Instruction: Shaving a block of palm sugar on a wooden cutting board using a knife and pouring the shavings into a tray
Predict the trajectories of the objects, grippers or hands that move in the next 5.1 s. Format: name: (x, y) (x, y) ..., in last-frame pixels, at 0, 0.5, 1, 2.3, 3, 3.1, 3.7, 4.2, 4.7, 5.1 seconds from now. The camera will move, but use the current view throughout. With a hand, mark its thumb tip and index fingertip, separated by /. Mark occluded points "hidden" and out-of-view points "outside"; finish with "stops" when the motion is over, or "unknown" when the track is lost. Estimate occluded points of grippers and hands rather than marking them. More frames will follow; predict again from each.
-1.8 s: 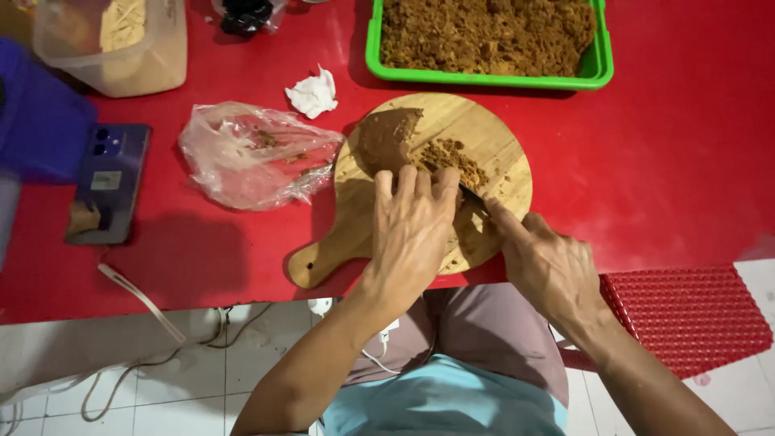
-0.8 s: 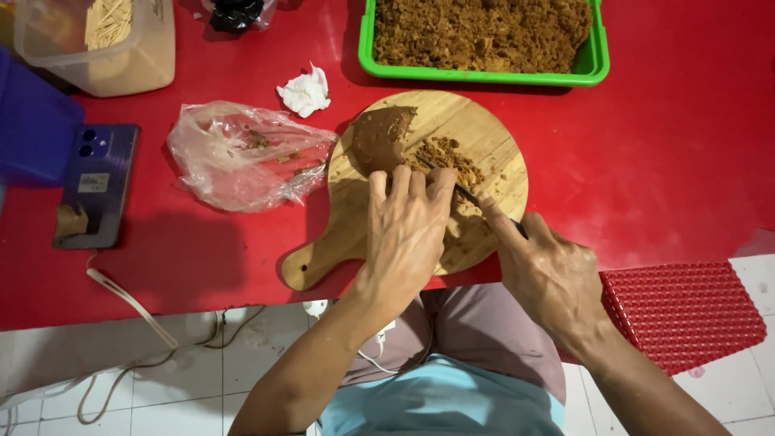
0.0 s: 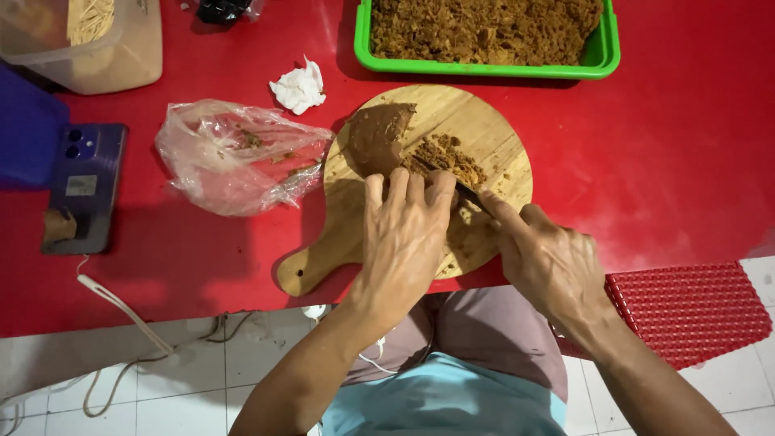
black-handled knife: (473, 199) (467, 196) (475, 197) (474, 202) (487, 210) (495, 207) (479, 201) (476, 195) (473, 201) (477, 203)
left hand: (426, 228)/(446, 186) (427, 230)/(445, 184) (426, 232)/(442, 181) (423, 232)/(438, 183) (433, 232)/(442, 176) (430, 230)/(436, 182) (427, 226)/(438, 177) (417, 215)/(436, 183) (422, 224)/(436, 180) (432, 228)/(438, 185)
right hand: (509, 233)/(489, 206) (504, 238)/(484, 208) (510, 235)/(490, 201) (515, 245)/(489, 216) (524, 247)/(506, 221) (530, 242)/(510, 209) (516, 233)/(503, 222) (513, 230)/(490, 191) (516, 232)/(491, 210) (516, 241)/(493, 212)

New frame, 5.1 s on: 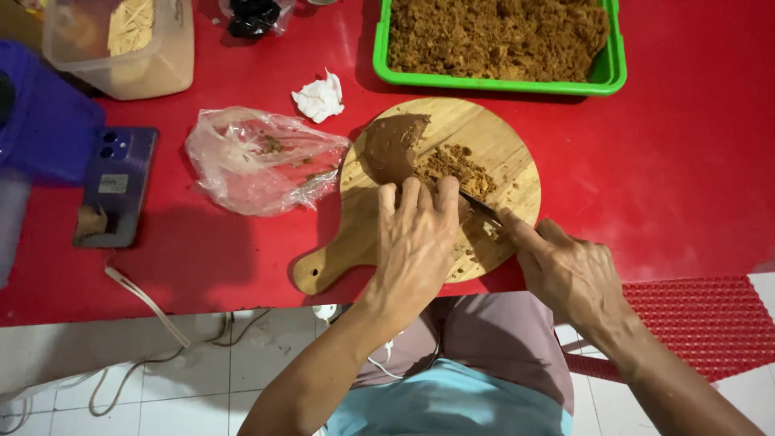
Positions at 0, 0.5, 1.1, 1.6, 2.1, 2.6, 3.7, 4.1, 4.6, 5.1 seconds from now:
smaller chunk of brown palm sugar: (460, 212) (456, 216) (454, 211) (453, 210) (455, 207) (451, 211) (437, 205) stops
left hand: (443, 233)/(450, 191) (441, 234)/(446, 200) (443, 232)/(446, 196) (466, 225)/(450, 164) (467, 241)/(468, 164) (478, 247)/(458, 151) (458, 244)/(441, 149) (439, 236)/(446, 145) (441, 237)/(427, 164) (448, 231)/(427, 165)
right hand: (524, 248)/(503, 220) (528, 249)/(500, 226) (526, 245)/(498, 222) (531, 246)/(506, 207) (533, 257)/(494, 215) (519, 256)/(495, 214) (546, 247)/(505, 208) (548, 251)/(501, 211) (536, 231)/(514, 203) (537, 243)/(517, 209)

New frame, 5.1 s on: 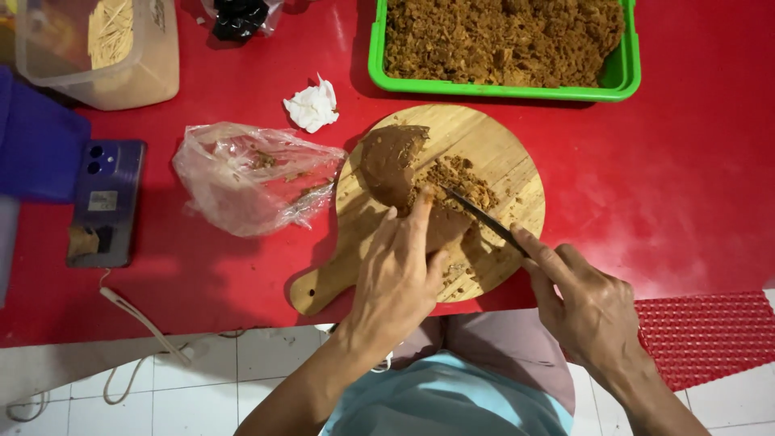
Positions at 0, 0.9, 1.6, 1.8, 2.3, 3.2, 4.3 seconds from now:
black-handled knife: (501, 231) (500, 230) (497, 226) (498, 226) (497, 243) (494, 240) (485, 222)
smaller chunk of brown palm sugar: (441, 225) (432, 212) (439, 235) (438, 240) (443, 239) (446, 234) (451, 230)
left hand: (449, 253)/(426, 191) (451, 242)/(410, 173) (440, 248)/(411, 196) (455, 286)/(420, 206) (460, 270)/(436, 190) (464, 259)/(437, 185) (465, 261)/(440, 192)
right hand: (541, 264)/(520, 229) (529, 266)/(520, 225) (528, 262)/(518, 223) (527, 264)/(516, 225) (549, 282)/(514, 246) (554, 285)/(513, 245) (528, 266)/(504, 225)

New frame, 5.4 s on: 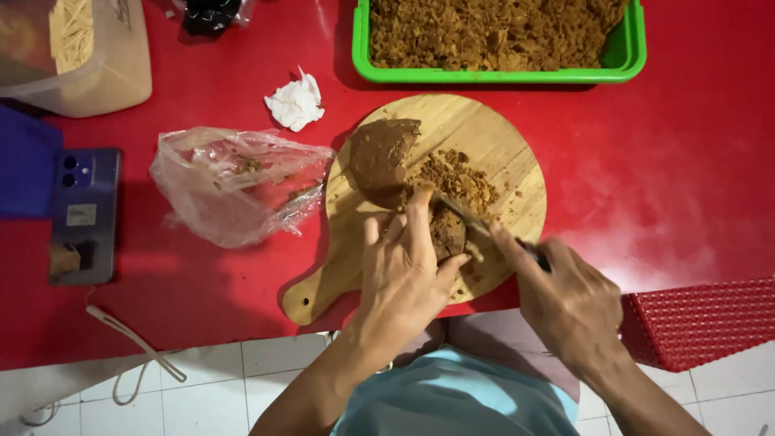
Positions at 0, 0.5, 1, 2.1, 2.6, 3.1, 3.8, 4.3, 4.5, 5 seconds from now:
black-handled knife: (483, 228) (473, 213) (479, 225) (488, 246) (486, 247) (474, 227) (477, 246) (484, 225) (503, 228) (503, 225)
left hand: (462, 259)/(427, 187) (464, 252)/(432, 193) (461, 256)/(436, 195) (463, 256)/(433, 199) (460, 255)/(434, 203) (459, 256)/(440, 204) (458, 262)/(428, 205) (461, 260)/(429, 204) (460, 260)/(431, 215) (446, 268)/(426, 214)
right hand: (526, 258)/(500, 228) (521, 243)/(489, 209) (529, 256)/(495, 225) (563, 281)/(508, 249) (563, 284)/(505, 251) (531, 264)/(488, 228) (551, 290)/(493, 256) (533, 257)/(507, 229) (546, 260)/(525, 228) (541, 263)/(522, 224)

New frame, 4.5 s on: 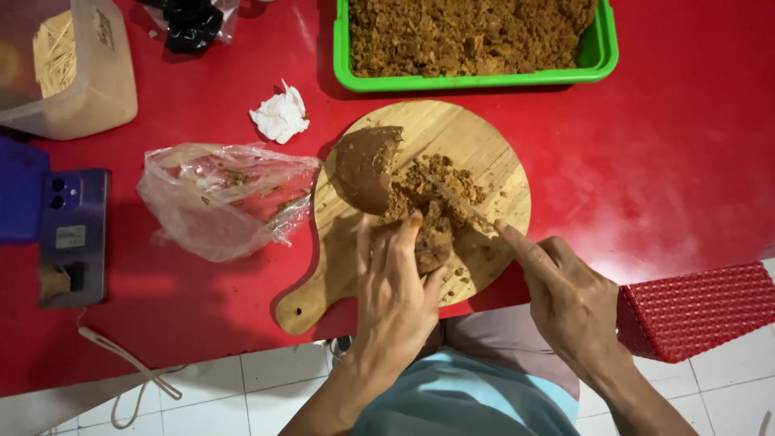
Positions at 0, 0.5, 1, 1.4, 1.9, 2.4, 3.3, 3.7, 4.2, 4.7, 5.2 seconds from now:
black-handled knife: (489, 226) (489, 223) (498, 231) (500, 236) (486, 244) (477, 252) (459, 238) (473, 240) (473, 240) (468, 231) (460, 227)
smaller chunk of brown palm sugar: (431, 243) (425, 244) (425, 238) (408, 240) (395, 249) (395, 250) (396, 242) (394, 235) stops
left hand: (448, 260)/(415, 217) (436, 269)/(411, 216) (441, 244)/(449, 205) (439, 239)/(446, 231) (465, 257)/(454, 249) (443, 255)/(450, 251) (444, 254)/(450, 258) (438, 237)/(449, 256) stops
right hand: (533, 255)/(511, 225) (529, 258)/(508, 221) (537, 266)/(519, 227) (542, 271)/(521, 234) (530, 279)/(507, 242) (530, 300)/(493, 257) (513, 275)/(475, 236) (536, 290)/(492, 246) (541, 277)/(492, 238) (522, 274)/(483, 232) (519, 277)/(476, 230)

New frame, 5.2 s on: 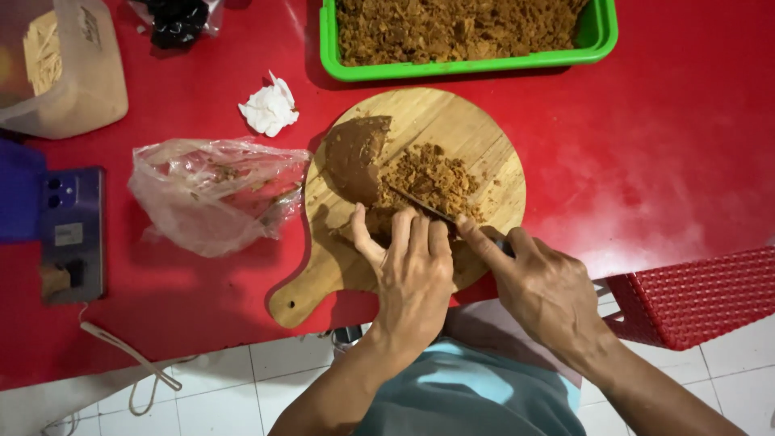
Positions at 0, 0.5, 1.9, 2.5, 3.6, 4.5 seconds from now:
black-handled knife: (452, 219) (447, 225) (469, 221) (457, 225) (462, 223) (463, 215)
smaller chunk of brown palm sugar: (384, 226) (383, 228) (373, 223) (378, 221) hidden (368, 210)
left hand: (427, 232)/(440, 251) (431, 231)/(439, 252) (423, 222)/(435, 225) (426, 224)/(435, 239) (415, 219)/(422, 179) (415, 215)/(430, 208)
right hand: (512, 268)/(468, 222) (512, 270)/(461, 228) (539, 266)/(487, 222) (520, 271)/(472, 227) (517, 264)/(476, 222) (524, 253)/(481, 217)

